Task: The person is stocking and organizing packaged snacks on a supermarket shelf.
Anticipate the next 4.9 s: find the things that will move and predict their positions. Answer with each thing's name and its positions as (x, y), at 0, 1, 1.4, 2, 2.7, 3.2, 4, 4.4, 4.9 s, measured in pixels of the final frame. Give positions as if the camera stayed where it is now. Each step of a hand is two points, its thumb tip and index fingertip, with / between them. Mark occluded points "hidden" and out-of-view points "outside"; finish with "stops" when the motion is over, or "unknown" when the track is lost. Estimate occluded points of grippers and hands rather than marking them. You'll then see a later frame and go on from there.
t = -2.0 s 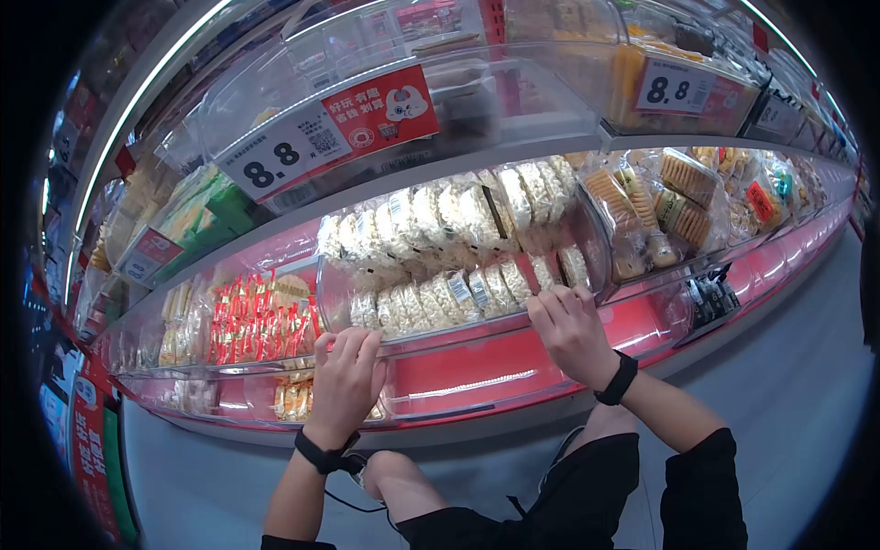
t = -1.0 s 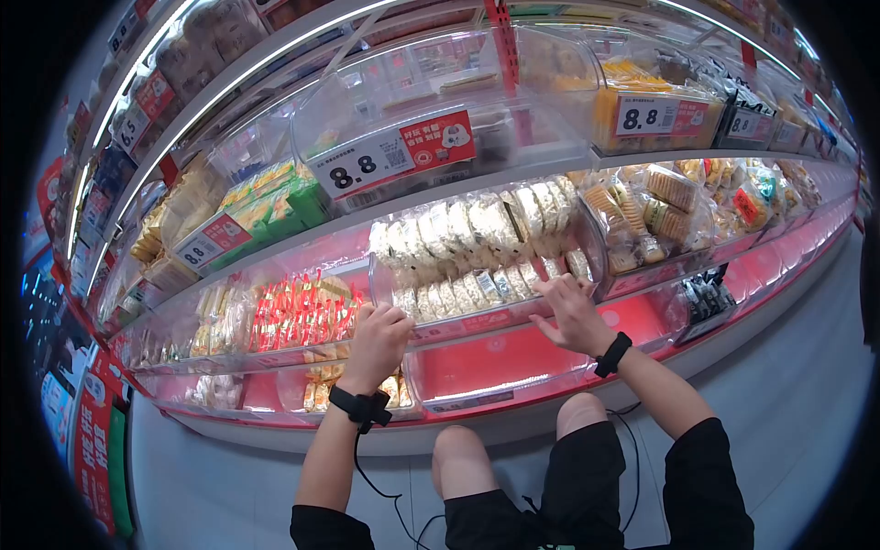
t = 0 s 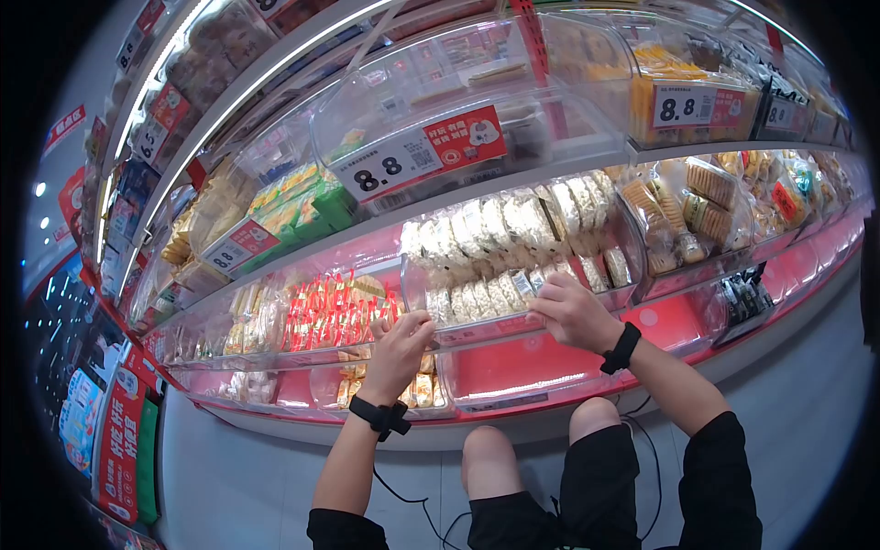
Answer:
left hand: (425, 338)/(432, 332) (456, 343)/(447, 318) (454, 340)/(456, 321) (464, 337)/(492, 309) (467, 339)/(490, 312) (451, 339)/(445, 319) (453, 328)/(448, 327) (486, 328)/(480, 323) (500, 328)/(505, 310)
right hand: (534, 320)/(542, 315) (545, 324)/(519, 306) (541, 323)/(515, 312) (517, 327)/(498, 299) (520, 329)/(503, 313) (559, 351)/(559, 319) (536, 332)/(538, 320) stops

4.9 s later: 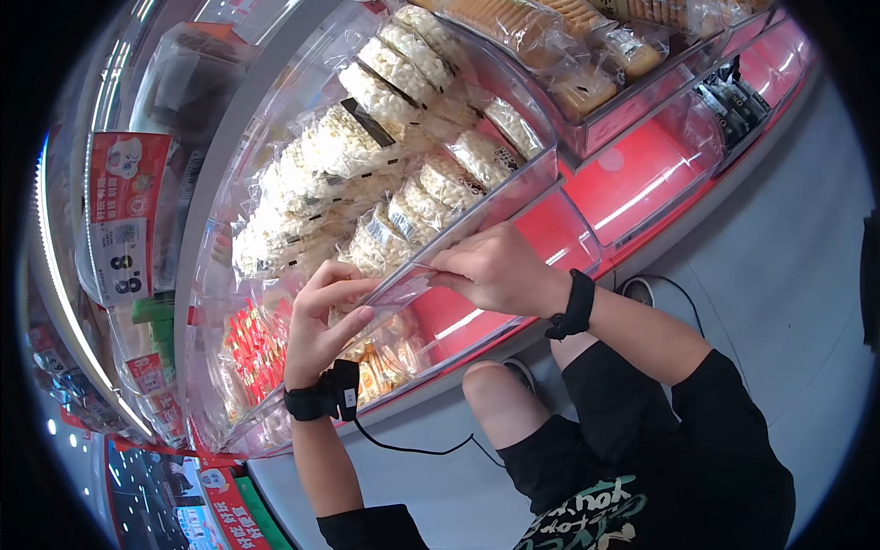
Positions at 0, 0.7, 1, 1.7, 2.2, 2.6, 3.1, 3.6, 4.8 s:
left hand: (376, 314)/(376, 281) (392, 303)/(387, 279) (405, 297)/(387, 282) (385, 275)/(374, 285) (294, 331)/(298, 313) (300, 345)/(300, 336) (312, 338)/(306, 331) (306, 340)/(299, 328) (302, 355)/(284, 330)
right hand: (438, 282)/(438, 267) (443, 274)/(442, 261) (448, 276)/(449, 267) (440, 280)/(441, 269) (461, 278)/(456, 266) (348, 336)/(347, 329) (347, 325)/(343, 324) (332, 333)/(331, 327) (395, 299)/(372, 298)

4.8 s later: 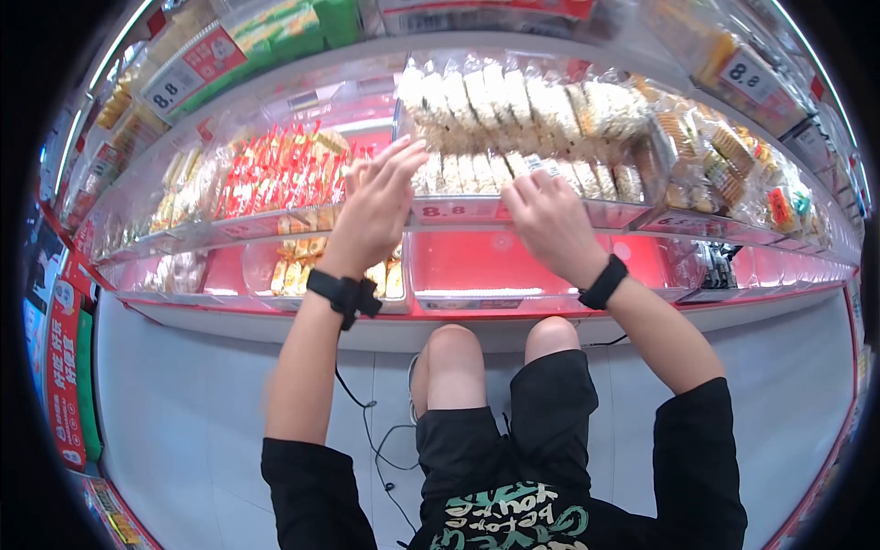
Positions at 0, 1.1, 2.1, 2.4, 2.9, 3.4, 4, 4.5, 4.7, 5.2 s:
clear plastic bin of rice cakes: (523, 144) (517, 130) (525, 193) (530, 216) (538, 222) (541, 231) (531, 246) (524, 281) (522, 284) (527, 288)
left hand: (406, 191)/(426, 159) (495, 214)/(500, 186) (497, 317)/(502, 289) (387, 322)/(425, 293) (402, 338)/(414, 306) (429, 359)/(424, 307) (434, 391)/(426, 319) (423, 418)/(410, 347) (423, 417)/(412, 350) (416, 427)/(406, 356)
right hand: (518, 213)/(517, 198) (530, 183)/(524, 163) (531, 306)/(533, 285) (545, 343)/(547, 326) (552, 370)/(551, 357) (615, 370)/(640, 348) (667, 324)/(662, 292) (657, 377)/(661, 329) (651, 380)/(653, 333) (660, 384)/(664, 334)

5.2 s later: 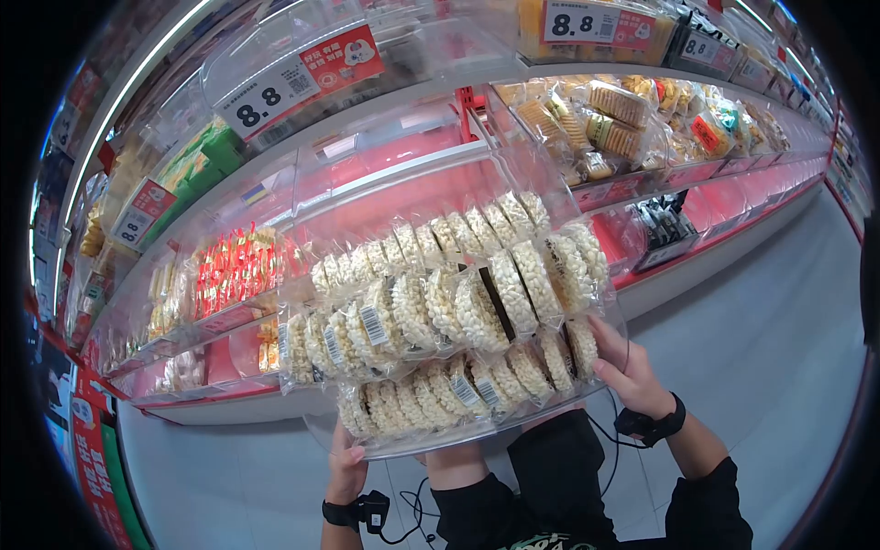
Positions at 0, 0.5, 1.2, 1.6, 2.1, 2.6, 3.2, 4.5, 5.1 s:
clear plastic bin of rice cakes: (447, 313) (475, 390) (469, 385) (471, 387) (477, 388) (478, 384) (474, 386) (458, 357) (461, 370)
left hand: (360, 451)/(357, 398) (407, 515)/(399, 470) (406, 501)/(402, 464) (404, 502)/(403, 467) (416, 497)/(409, 458) (410, 496)/(411, 465) (407, 501)/(401, 465) (395, 477)/(376, 430) (395, 436)/(380, 359)
right hand: (596, 365)/(589, 315) (606, 439)/(602, 399) (589, 435)/(584, 398) (597, 434)/(592, 394) (593, 429)/(588, 399) (596, 431)/(589, 398) (601, 429)/(594, 394) (588, 398)/(587, 356) (542, 373)/(505, 315)

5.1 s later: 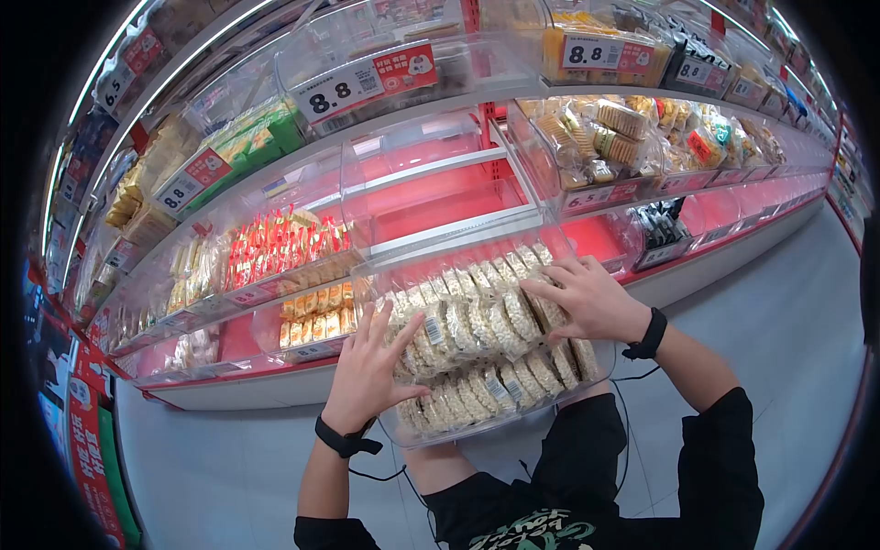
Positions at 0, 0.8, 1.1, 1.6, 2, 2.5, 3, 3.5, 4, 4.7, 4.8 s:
bunch of wrapped rice cakes: (561, 300) (557, 308) (555, 308) (557, 288) (604, 232) (598, 258) (638, 258) (593, 243) stops
bunch of wrapped rice cakes: (531, 311) (531, 311) (531, 311) (531, 311) (531, 311) (531, 311) (531, 311) (531, 311) (531, 311) (500, 317) (522, 293)
left hand: (424, 391)/(421, 315) (427, 382)/(425, 308) (427, 384)/(430, 312) (427, 385)/(431, 313) (429, 384)/(430, 312) (425, 380)/(431, 313) (426, 383)/(429, 314) (432, 385)/(428, 318) (418, 375)/(430, 317) (431, 394)/(439, 324) (432, 395)/(440, 322)
right hand: (554, 337)/(526, 283) (568, 336)/(538, 285) (568, 325)/(542, 291) (571, 309)/(549, 269) (612, 266)/(613, 211) (607, 295)/(607, 233) (644, 273)/(648, 235) (569, 247)/(589, 220) (565, 304)/(557, 243) (523, 347)/(487, 292) (538, 329)/(515, 263)

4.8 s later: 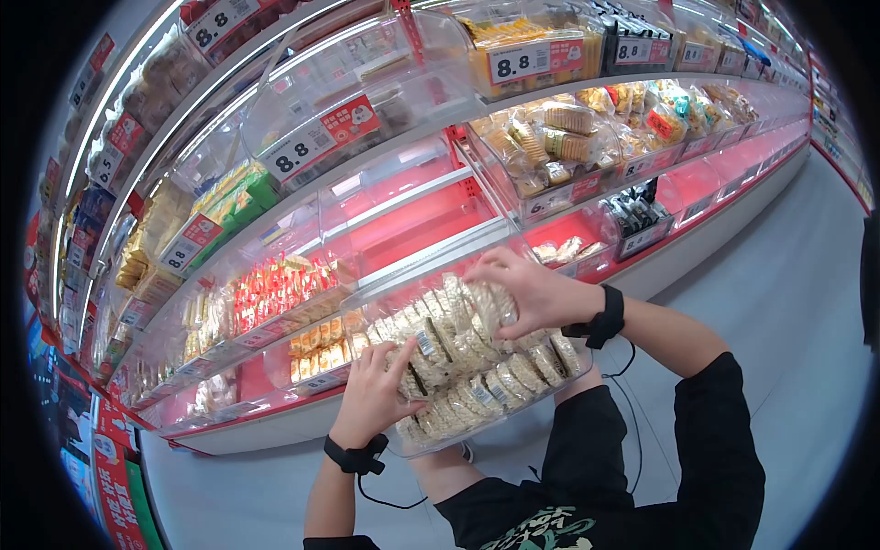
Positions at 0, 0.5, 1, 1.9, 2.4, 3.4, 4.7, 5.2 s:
bunch of wrapped rice cakes: (488, 302) (593, 242) (565, 247) hidden hidden hidden hidden hidden
bunch of wrapped rice cakes: (393, 371) (399, 371) (364, 368) (514, 268) (564, 239) (560, 245) stops
bunch of wrapped rice cakes: (430, 348) (430, 348) (430, 348) (430, 348) (430, 348) (436, 322) (502, 340) (512, 330)
left hand: (419, 406)/(414, 339) (422, 407)/(413, 338) (390, 396)/(370, 340) (526, 284)/(487, 219) (451, 395)/(433, 321) (435, 360)/(420, 274) (496, 407)/(468, 309) (449, 438)/(434, 370)
right hand: (502, 334)/(468, 278) (602, 229)/(600, 223) (564, 235)/(569, 219) (530, 299)/(531, 236) (568, 256)/(571, 216) (525, 335)/(490, 292) (509, 364)/(488, 319) (552, 341)/(521, 348)

